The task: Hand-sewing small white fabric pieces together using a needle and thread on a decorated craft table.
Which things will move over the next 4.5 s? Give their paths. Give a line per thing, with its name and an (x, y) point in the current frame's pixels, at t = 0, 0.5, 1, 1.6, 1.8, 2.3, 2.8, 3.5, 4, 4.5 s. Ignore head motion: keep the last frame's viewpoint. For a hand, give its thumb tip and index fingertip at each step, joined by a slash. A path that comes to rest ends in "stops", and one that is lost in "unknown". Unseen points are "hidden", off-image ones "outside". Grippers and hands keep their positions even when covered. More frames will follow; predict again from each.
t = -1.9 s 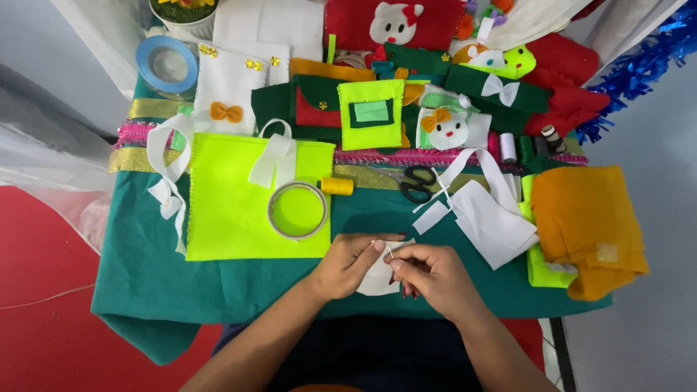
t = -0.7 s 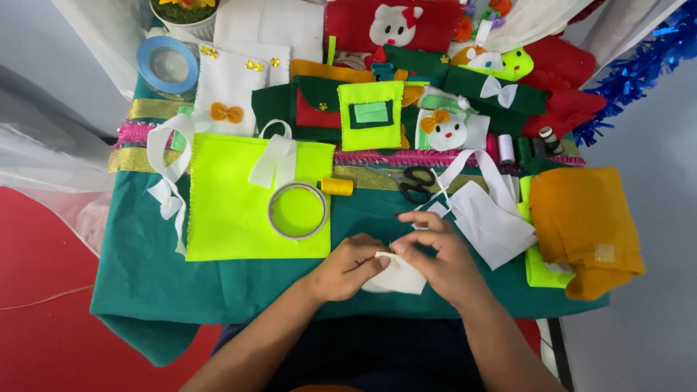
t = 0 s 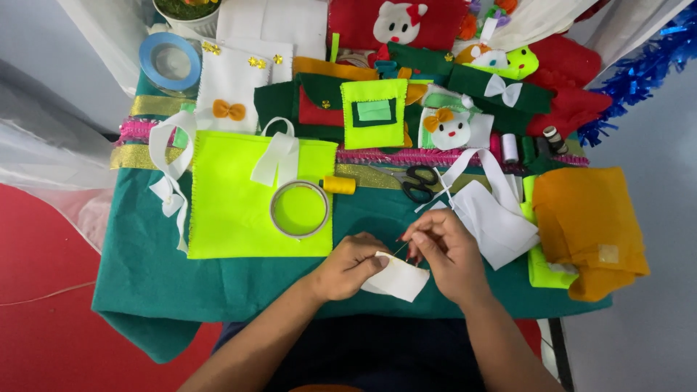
right hand: (415, 232)/(415, 229) (419, 238)/(399, 248) (419, 237)/(399, 251) (423, 238)/(399, 255) (425, 236)/(400, 249) (431, 237)/(400, 252) (423, 237)/(405, 248) (424, 236)/(403, 251) stops

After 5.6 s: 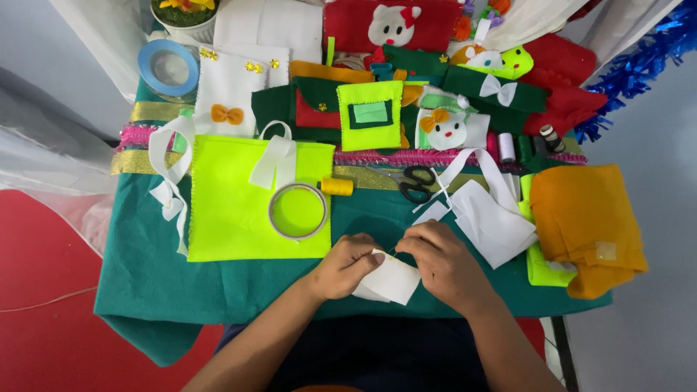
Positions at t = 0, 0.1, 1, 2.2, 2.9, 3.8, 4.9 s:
sewing needle with yellow thread: (394, 254) (394, 254) (395, 256) (417, 249) (393, 253) hidden (395, 246)
left hand: (386, 247)/(367, 273) (386, 247)/(367, 273) (387, 251)/(362, 273) (398, 265)/(400, 269) (391, 245)/(406, 238) (392, 254)/(405, 238) (390, 255)/(404, 265)
right hand: (419, 239)/(397, 253) (419, 238)/(395, 253) (406, 245)/(395, 258) (452, 231)/(437, 237) (397, 256)/(389, 266) (398, 252)/(408, 249) (407, 228)/(403, 232)

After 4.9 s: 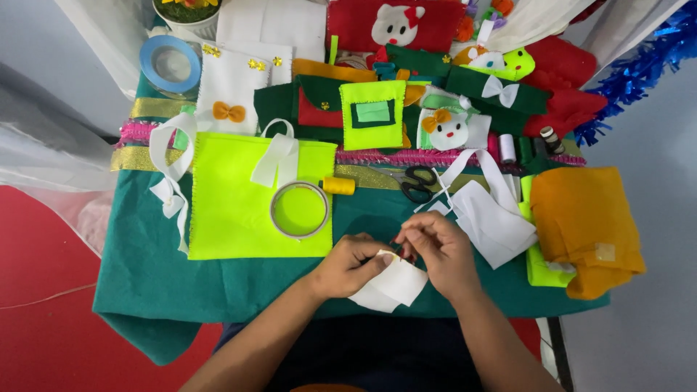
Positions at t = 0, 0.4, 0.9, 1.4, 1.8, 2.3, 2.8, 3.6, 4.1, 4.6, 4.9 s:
sewing needle with yellow thread: (396, 245) (393, 248) (392, 249) (394, 251) (392, 250) (392, 254) (399, 250) (411, 244) hidden hidden hidden
left hand: (392, 255)/(405, 264) (390, 243)/(376, 271) (388, 244)/(366, 270) (387, 247)/(363, 270) (387, 246)/(364, 270) (391, 255)/(368, 271) (391, 256)/(369, 269) (397, 251)/(402, 253) (390, 238)/(381, 266) (387, 247)/(405, 243) (393, 249)/(414, 235)
right hand: (409, 228)/(405, 231) (415, 238)/(394, 246) (414, 238)/(395, 252) (418, 237)/(397, 251) (415, 237)/(399, 253) (404, 243)/(395, 256) (392, 255)/(385, 257) (433, 232)/(432, 231) (408, 246)/(400, 251) (404, 251)/(399, 245) (407, 249)/(399, 242)

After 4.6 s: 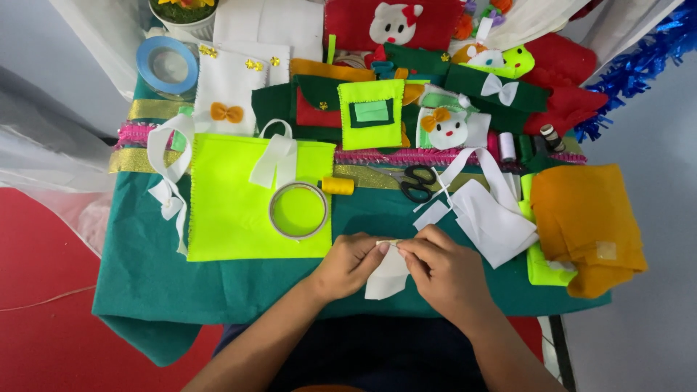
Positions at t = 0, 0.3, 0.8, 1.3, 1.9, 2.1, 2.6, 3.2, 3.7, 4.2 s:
small white felt piece: (387, 272) (391, 272) (393, 270) (394, 266) (393, 263) (396, 265) (396, 281) (393, 286) (384, 290) (383, 288)
sewing needle with yellow thread: hidden hidden hidden hidden (380, 232) (381, 231) (388, 240) (427, 220) (394, 254) (391, 254)
left hand: (387, 247)/(404, 242) (392, 249)/(413, 235) (392, 245)/(408, 231) (395, 252)/(404, 231) (389, 243)/(404, 235) (391, 246)/(405, 245) (390, 254)/(404, 262) (391, 252)/(398, 269) stops
right hand: (403, 251)/(399, 244) (406, 249)/(399, 242) (408, 244)/(400, 251) (402, 244)/(402, 249) (403, 238)/(409, 237) (396, 256)/(410, 244) (416, 228)/(400, 241) (430, 211)/(430, 217) (410, 244)/(401, 256) (413, 244)/(392, 259)

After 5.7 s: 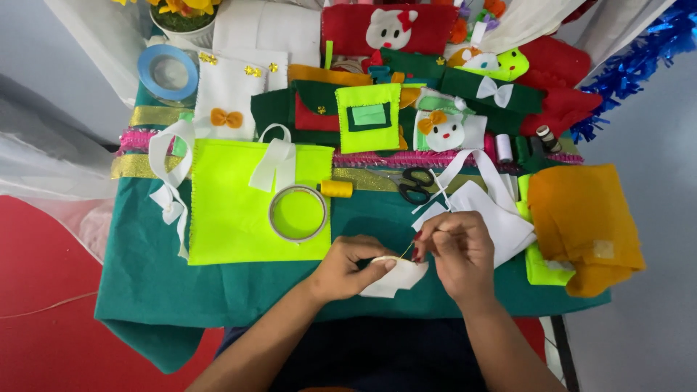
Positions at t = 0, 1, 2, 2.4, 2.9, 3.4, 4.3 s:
small white felt piece: (394, 278) (391, 285) (389, 260) (387, 264) (388, 266) (393, 260) (414, 255)
black-handled scissors: (407, 183) (407, 183) (452, 228) (413, 262) (412, 264) (438, 229) (443, 185)
sewing needle with yellow thread: (414, 244) (421, 218) hidden hidden hidden hidden hidden
left hand: (396, 257)/(401, 261) (394, 259)/(385, 226) (389, 250)/(380, 202) (392, 255)/(381, 208) (394, 259)/(387, 213) (385, 250)/(379, 205) (378, 252)/(367, 205)
right hand: (439, 231)/(439, 230) (426, 209)/(431, 214) (442, 247)/(455, 217) (421, 285)/(422, 253) (418, 283)/(422, 256) (439, 246)/(455, 240) (412, 228)/(407, 228)

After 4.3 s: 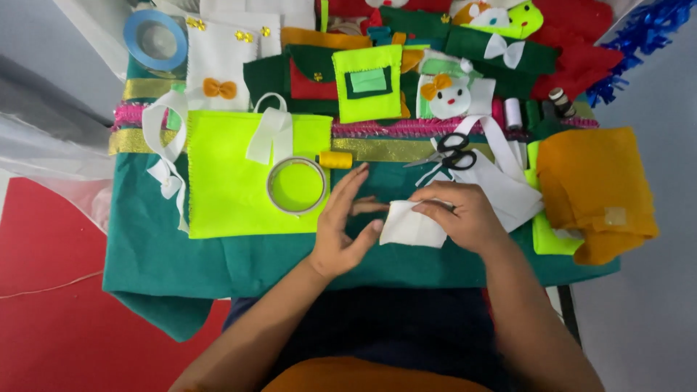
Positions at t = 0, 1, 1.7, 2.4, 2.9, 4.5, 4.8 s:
small white felt piece: (415, 224) (391, 217) stops
sewing needle with yellow thread: hidden hidden (380, 159) (372, 174) (364, 168) (382, 162) hidden
left hand: (378, 222)/(365, 173) (365, 221)/(374, 168) (355, 220)/(371, 166) (345, 210)/(365, 162) (340, 198)/(360, 158) (341, 201)/(360, 157) (336, 196)/(351, 156)
right hand: (412, 197)/(408, 197) (375, 181)/(373, 179) (376, 178)/(374, 175) (383, 178)/(380, 181) (518, 139)/(519, 138) (400, 161)/(401, 167) (693, 182)/(685, 170)

